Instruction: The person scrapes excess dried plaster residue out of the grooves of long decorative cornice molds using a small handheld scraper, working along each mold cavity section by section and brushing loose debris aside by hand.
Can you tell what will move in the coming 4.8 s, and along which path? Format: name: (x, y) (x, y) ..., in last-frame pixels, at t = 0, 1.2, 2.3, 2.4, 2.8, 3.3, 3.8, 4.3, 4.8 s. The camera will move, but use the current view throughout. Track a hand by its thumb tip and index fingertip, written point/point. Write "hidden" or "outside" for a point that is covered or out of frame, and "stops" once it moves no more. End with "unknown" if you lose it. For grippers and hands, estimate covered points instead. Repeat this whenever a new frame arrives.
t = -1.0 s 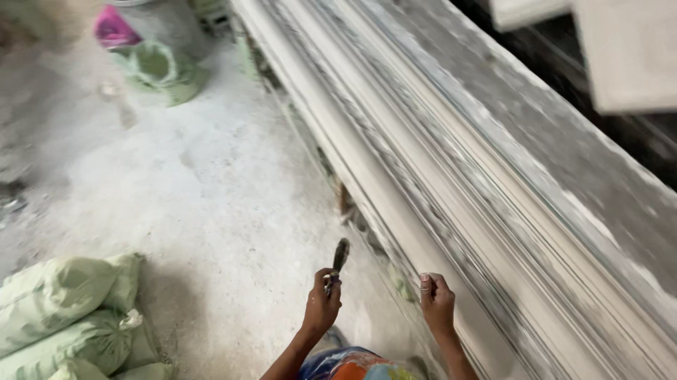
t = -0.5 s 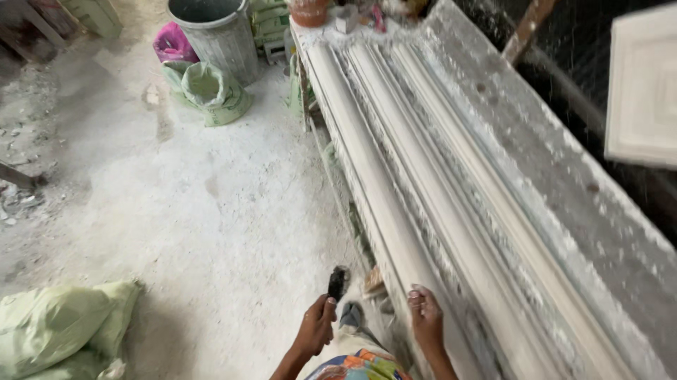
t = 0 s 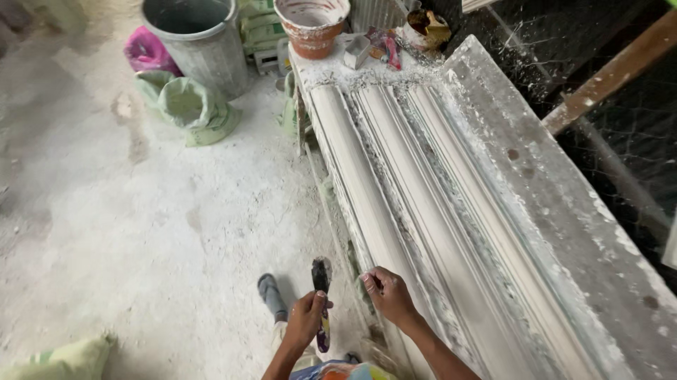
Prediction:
small metal scraper with dark handle: (322, 299) (357, 173) (358, 156) (364, 161) (360, 145) (341, 130) (370, 198) (404, 281) (426, 330)
left hand: (321, 292)/(327, 305) (345, 170)/(353, 163) (341, 137)/(346, 130) (341, 150)/(348, 143) (346, 143)/(346, 148) (333, 113)/(342, 126) (366, 188)/(367, 192) (398, 278)/(398, 277) (419, 316)/(424, 318)
right hand: (363, 278)/(365, 279) (356, 181)/(363, 173) (352, 163)/(362, 160) (353, 164)/(364, 170) (322, 203)/(332, 197) (370, 289)/(397, 342) (367, 278)/(392, 333) (363, 269)/(382, 317) outside

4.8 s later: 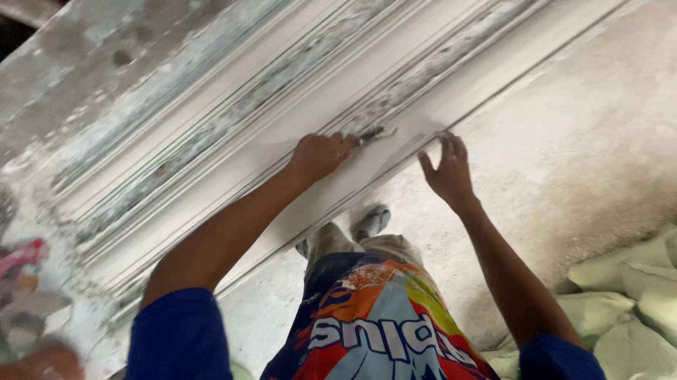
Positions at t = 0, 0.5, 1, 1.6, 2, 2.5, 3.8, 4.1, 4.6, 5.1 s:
small metal scraper with dark handle: (362, 138) (538, 13) outside outside outside outside outside outside outside outside
left hand: (350, 149)/(350, 142) (540, 13)/(524, 24) outside outside outside outside outside outside outside outside
right hand: (420, 156)/(438, 135) (492, 126)/(505, 108) (610, 39)/(622, 23) outside outside outside outside outside outside outside

